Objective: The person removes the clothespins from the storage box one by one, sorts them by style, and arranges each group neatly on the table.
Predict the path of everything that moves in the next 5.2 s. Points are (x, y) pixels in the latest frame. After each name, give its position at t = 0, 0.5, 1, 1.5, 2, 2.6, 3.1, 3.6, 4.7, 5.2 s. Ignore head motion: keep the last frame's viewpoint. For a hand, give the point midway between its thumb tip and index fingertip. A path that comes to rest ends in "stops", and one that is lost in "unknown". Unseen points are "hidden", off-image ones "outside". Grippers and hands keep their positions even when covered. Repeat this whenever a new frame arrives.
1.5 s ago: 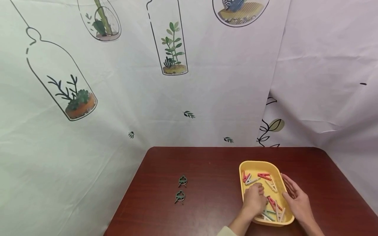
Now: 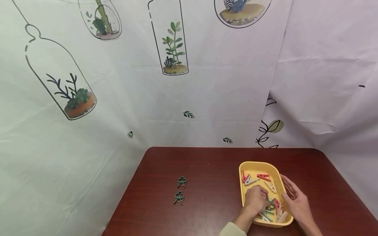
dark green round clip: (270, 203) (273, 197) (273, 191) (270, 184) (267, 179) (264, 177) (262, 176) (249, 172) (219, 167) (207, 168)
left hand: (270, 203) (273, 200) (273, 194) (271, 186) (268, 181) (264, 177) (263, 178) (249, 173) (214, 166) (201, 167)

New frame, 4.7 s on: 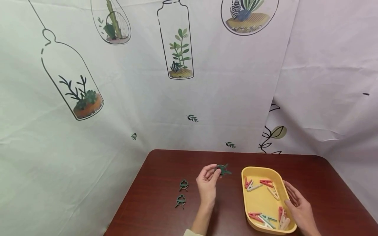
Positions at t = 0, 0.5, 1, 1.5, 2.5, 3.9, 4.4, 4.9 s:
dark green round clip: (223, 170) (210, 171) (199, 174) (187, 183) (179, 201) (178, 218) stops
left hand: (217, 169) (204, 170) (194, 172) (181, 179) (173, 197) (176, 213) stops

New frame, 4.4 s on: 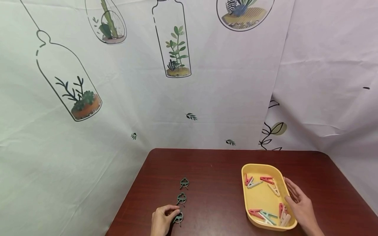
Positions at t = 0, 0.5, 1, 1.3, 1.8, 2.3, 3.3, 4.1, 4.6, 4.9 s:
left hand: (176, 213) (176, 213) (170, 198) (175, 181) (202, 163) (237, 163) (271, 180) (276, 190) (277, 194) (278, 194)

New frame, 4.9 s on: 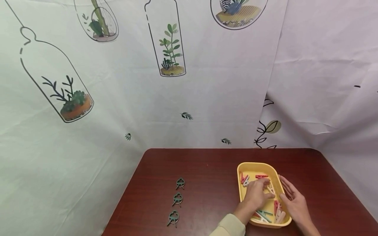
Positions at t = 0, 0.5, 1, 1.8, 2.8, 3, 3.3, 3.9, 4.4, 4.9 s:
cream clothespin: (270, 187) (271, 191) (270, 190) (271, 186) (271, 177) (271, 174) (272, 173) (273, 173) (270, 171) (263, 166)
left hand: (274, 192) (274, 194) (273, 195) (270, 193) (269, 180) (270, 177) (269, 176) (269, 175) (264, 172) (257, 168)

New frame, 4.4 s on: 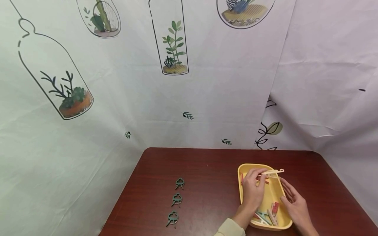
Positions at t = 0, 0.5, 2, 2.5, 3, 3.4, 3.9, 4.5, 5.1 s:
cream clothespin: (272, 173) (265, 169) (210, 160) (196, 166) (193, 175) (193, 179) stops
left hand: (266, 174) (259, 171) (202, 156) (190, 161) (189, 168) (190, 173) (189, 174) (187, 161) (207, 150)

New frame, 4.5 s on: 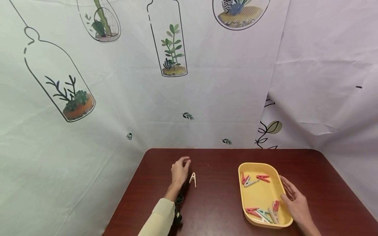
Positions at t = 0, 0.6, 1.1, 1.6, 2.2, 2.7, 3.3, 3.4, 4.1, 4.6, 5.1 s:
pale grey clothespin: (249, 182) (249, 182) (249, 182) (249, 182) (255, 181) (258, 185) (264, 190) (266, 191) (268, 187) (267, 178) (268, 177)
left hand: (188, 160) (207, 150) (242, 164) (256, 177) (254, 181) (256, 183) (261, 192) (262, 193) (266, 190) (266, 181) (266, 178)

